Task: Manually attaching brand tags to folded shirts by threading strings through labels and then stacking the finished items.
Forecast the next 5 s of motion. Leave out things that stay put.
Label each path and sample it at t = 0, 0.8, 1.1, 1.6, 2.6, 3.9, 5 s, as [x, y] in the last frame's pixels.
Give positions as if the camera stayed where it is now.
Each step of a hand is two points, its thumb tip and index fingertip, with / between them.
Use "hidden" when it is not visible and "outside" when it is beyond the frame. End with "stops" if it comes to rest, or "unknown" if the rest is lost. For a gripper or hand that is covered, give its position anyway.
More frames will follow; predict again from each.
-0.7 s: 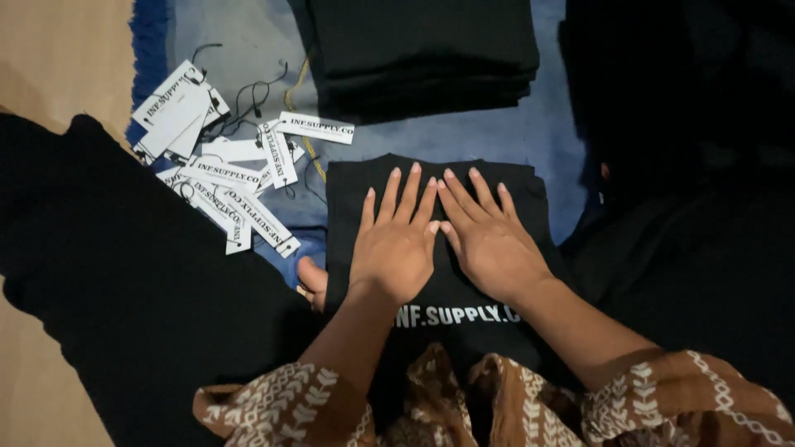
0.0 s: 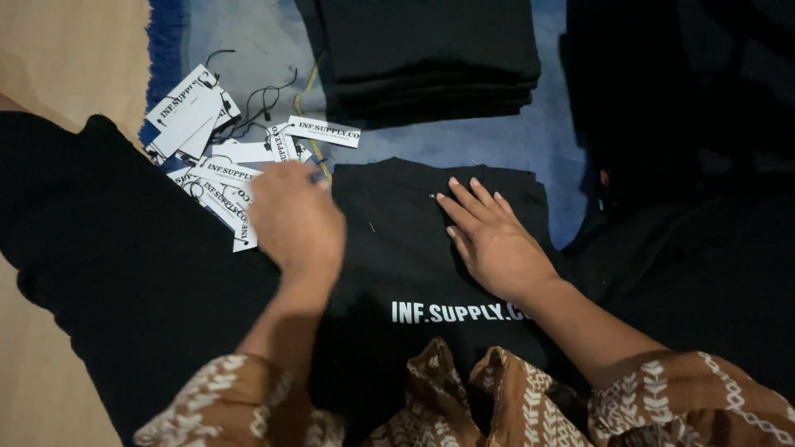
white INF.SUPPLY.CO brand tag: [284, 151] [346, 181] [372, 188] [387, 187] [305, 186] [302, 177] [302, 177]
left hand: [317, 185]/[310, 172] [436, 208]/[424, 219] [448, 210]/[443, 215] [458, 218]/[451, 199] [384, 200]/[382, 182] [429, 176]/[426, 180] [440, 172]/[434, 173]
right hand: [453, 230]/[438, 196] [447, 235]/[440, 207] [443, 229]/[450, 220] [462, 212]/[457, 206] [468, 208]/[458, 198] [450, 195]/[447, 176] [452, 188]/[445, 181]

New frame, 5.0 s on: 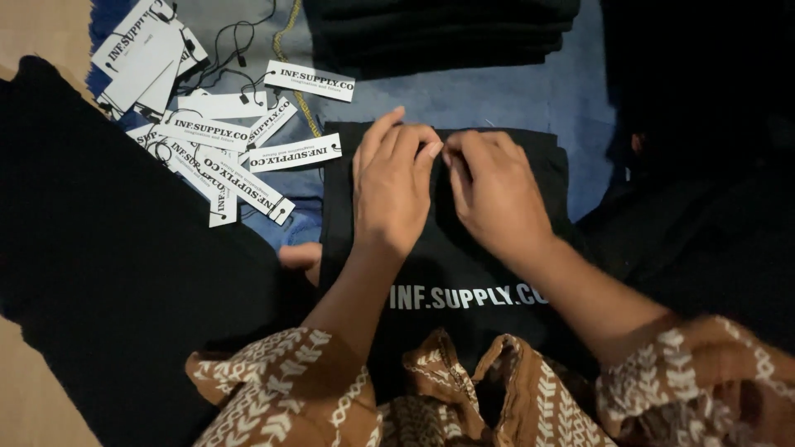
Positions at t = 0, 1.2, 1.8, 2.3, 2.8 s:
left hand: [440, 144]/[433, 146] [439, 166]/[438, 160] stops
right hand: [452, 161]/[444, 154] [452, 181]/[454, 175] stops

